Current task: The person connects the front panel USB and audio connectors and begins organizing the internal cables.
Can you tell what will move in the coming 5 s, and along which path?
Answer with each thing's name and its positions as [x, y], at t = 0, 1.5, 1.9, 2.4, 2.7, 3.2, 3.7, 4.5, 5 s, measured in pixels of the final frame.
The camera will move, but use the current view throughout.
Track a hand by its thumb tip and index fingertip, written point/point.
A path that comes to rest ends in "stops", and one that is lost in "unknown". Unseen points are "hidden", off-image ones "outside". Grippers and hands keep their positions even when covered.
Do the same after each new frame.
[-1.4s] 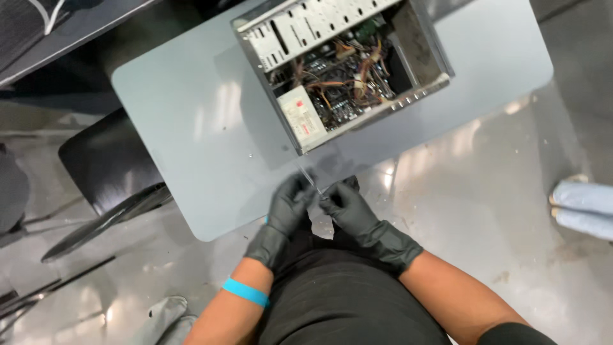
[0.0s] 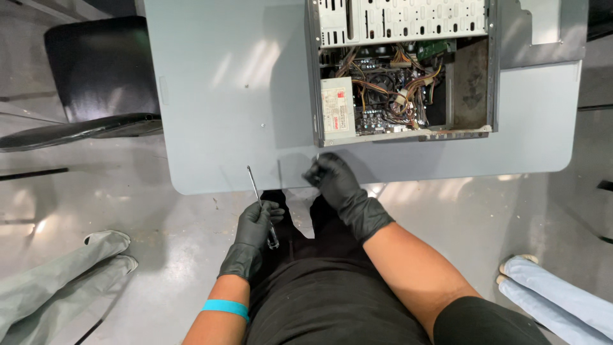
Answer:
screwdriver with dark handle: [262, 207] [323, 187] [357, 198] [336, 209] [342, 200] [353, 193] stops
left hand: [272, 208]/[280, 209] [337, 196]/[340, 198] [331, 189]/[328, 182] [338, 196]/[334, 199] [343, 185]/[337, 189] [357, 170]/[372, 129] [346, 154]/[368, 123] stops
right hand: [317, 163]/[315, 163] [314, 218]/[316, 216] [351, 212]/[349, 216] [331, 231]/[330, 231] [348, 224]/[338, 225] [355, 209]/[350, 209] stops

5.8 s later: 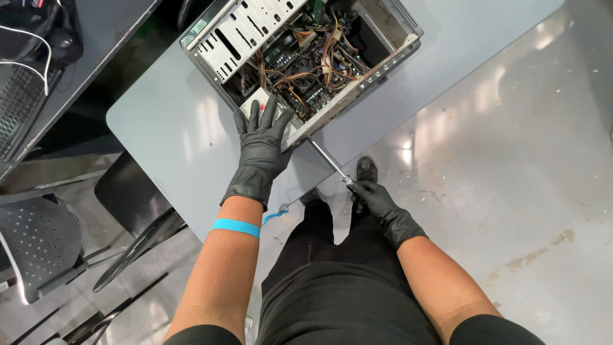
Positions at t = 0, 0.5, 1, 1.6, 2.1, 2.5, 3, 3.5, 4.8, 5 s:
left hand: [292, 155]/[293, 116] [293, 156]/[293, 116] [293, 155]/[294, 116] [295, 158]/[273, 88] [296, 156]/[277, 98] stops
right hand: [351, 187]/[350, 191] [351, 187]/[350, 190] [355, 184]/[352, 192] [346, 185]/[354, 186] [350, 185]/[348, 188] [336, 178]/[340, 196] [339, 190]/[350, 188] [353, 189]/[343, 202] [344, 197]/[359, 189] [333, 194]/[354, 186]

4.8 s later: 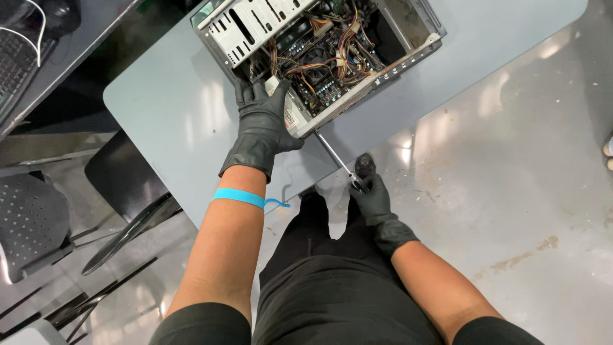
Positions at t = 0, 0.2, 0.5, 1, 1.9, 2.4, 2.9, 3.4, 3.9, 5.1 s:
screwdriver with dark handle: [345, 169] [344, 169] [339, 174] [342, 169] [338, 173] [337, 170] [336, 172] [336, 171] [336, 168] [350, 115]
right hand: [346, 192]/[362, 185] [337, 189]/[357, 183] [363, 186]/[341, 205] [343, 196]/[357, 190] [349, 183]/[340, 193] [333, 186]/[342, 184] [335, 183]/[343, 185] [332, 177]/[333, 185] [333, 183]/[339, 182] [350, 123]/[358, 130]

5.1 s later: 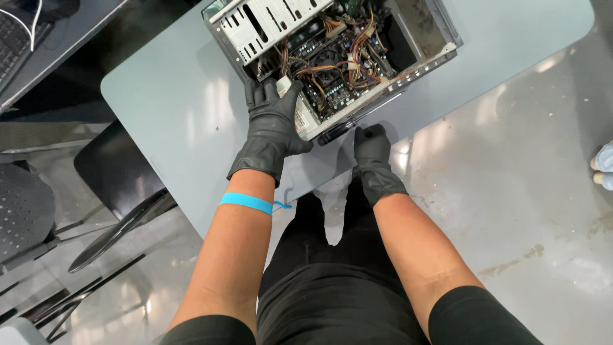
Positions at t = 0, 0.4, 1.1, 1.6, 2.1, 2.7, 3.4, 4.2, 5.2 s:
screwdriver with dark handle: [359, 118] [359, 118] [359, 118] [359, 122] [371, 155] [322, 192] stops
right hand: [358, 127]/[365, 134] [328, 138]/[331, 134] [334, 142]/[334, 138] [347, 132]/[358, 139] [358, 176]/[362, 177] [332, 207]/[330, 205] [330, 205]/[327, 204] [329, 208]/[332, 201] [337, 201]/[321, 217]

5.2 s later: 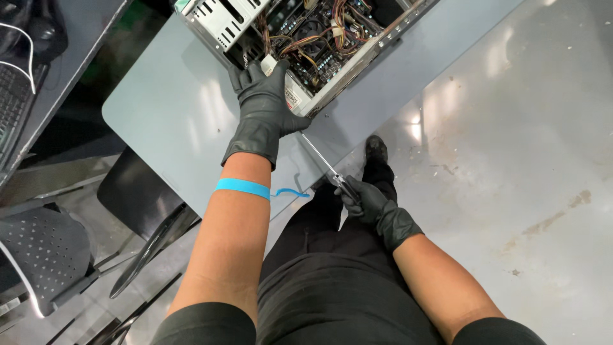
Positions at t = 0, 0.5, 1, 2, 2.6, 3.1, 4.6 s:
right hand: [350, 180]/[337, 199] [361, 173]/[337, 202] [334, 187]/[353, 174] [348, 174]/[336, 199] [334, 186]/[329, 189] [333, 186]/[348, 191] [336, 192]/[352, 191]

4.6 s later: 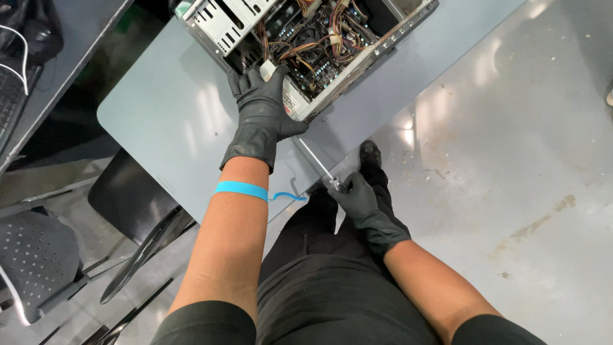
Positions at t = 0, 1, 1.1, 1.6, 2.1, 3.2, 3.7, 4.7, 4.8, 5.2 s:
screwdriver with dark handle: [328, 174] [326, 176] [326, 176] [324, 177] [328, 175] [329, 175] [390, 139] [384, 75] stops
right hand: [332, 196]/[348, 194] [322, 194]/[339, 196] [320, 192]/[328, 205] [338, 184]/[321, 205] [325, 196]/[341, 189] [338, 202]/[348, 190] [381, 161]/[389, 173] [296, 139]/[297, 144] [295, 133]/[294, 140] [295, 134]/[294, 140]

